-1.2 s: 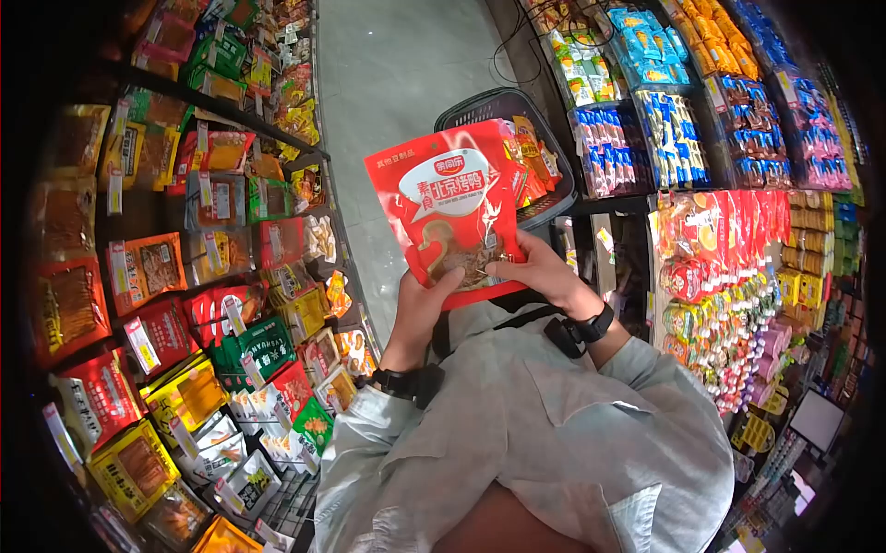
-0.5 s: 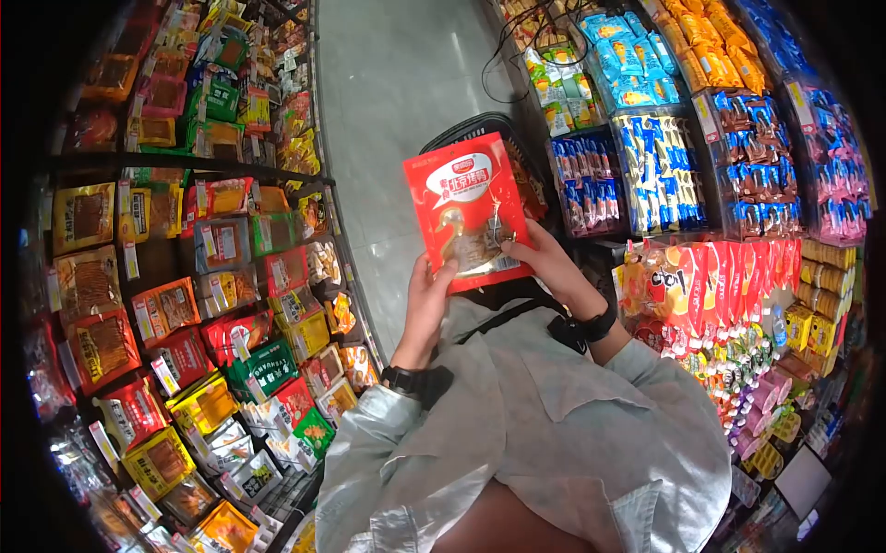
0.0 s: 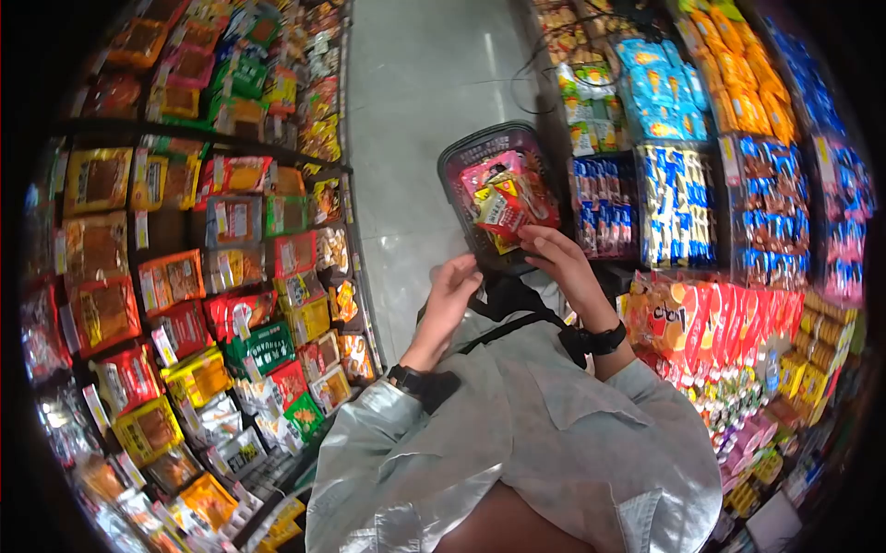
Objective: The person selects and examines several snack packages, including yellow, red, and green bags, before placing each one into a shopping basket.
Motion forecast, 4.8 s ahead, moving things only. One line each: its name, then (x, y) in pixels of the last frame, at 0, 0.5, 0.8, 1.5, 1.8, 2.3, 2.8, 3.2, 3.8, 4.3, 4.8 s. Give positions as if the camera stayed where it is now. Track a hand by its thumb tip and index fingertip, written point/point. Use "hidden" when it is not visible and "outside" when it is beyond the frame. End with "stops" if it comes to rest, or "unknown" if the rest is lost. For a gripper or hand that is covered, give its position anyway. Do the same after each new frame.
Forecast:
green Lvshuang snack bag: (260, 351) (260, 351) (260, 351) (260, 351) (260, 351) (260, 351) (260, 351) (256, 354) (268, 346) (274, 344) (282, 348)
left hand: (476, 276)/(473, 258) (425, 311)/(428, 302) (385, 344)/(389, 337) (307, 432)/(310, 426) (317, 450)/(319, 445) (270, 428)/(272, 423) (265, 429)/(266, 424) (280, 443)/(281, 439) (300, 452)/(302, 447) (298, 446)/(299, 443) (291, 423)/(292, 417)
right hand: (541, 240)/(527, 229) (463, 247)/(458, 251) (411, 280)/(405, 299) (273, 379)/(288, 390) (257, 399)/(270, 405) (228, 377)/(233, 378) (237, 352)/(237, 352) (241, 351)/(243, 353) (252, 346)/(254, 346) (258, 341)/(260, 345) (259, 349)/(261, 353)

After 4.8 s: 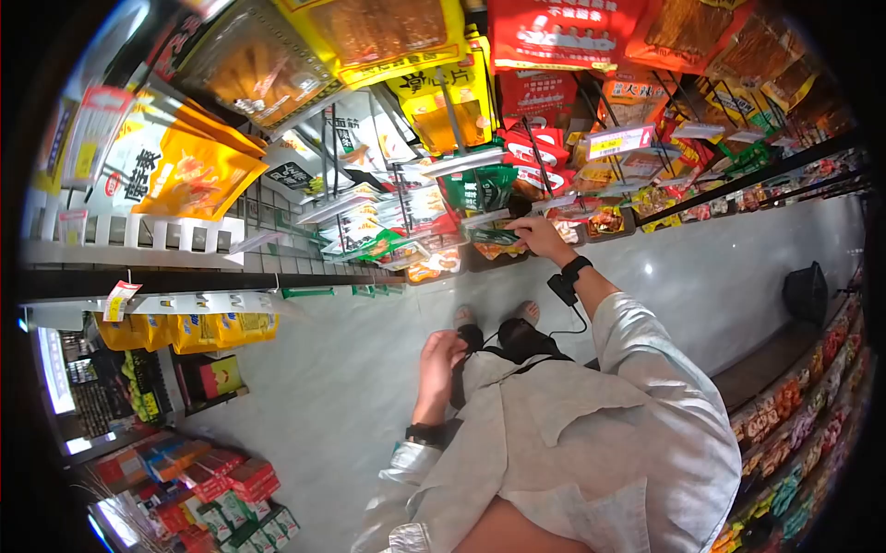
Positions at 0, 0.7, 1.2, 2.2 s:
green Lvshuang snack bag: (496, 236) (550, 311) (511, 308) (520, 440)
left hand: (449, 335)/(456, 333) (522, 328)/(525, 300) (470, 325)/(482, 311) (496, 490)/(511, 480)
right hand: (517, 231)/(508, 230) (615, 314)/(611, 291) (471, 377)/(486, 362) (490, 514)/(514, 506)

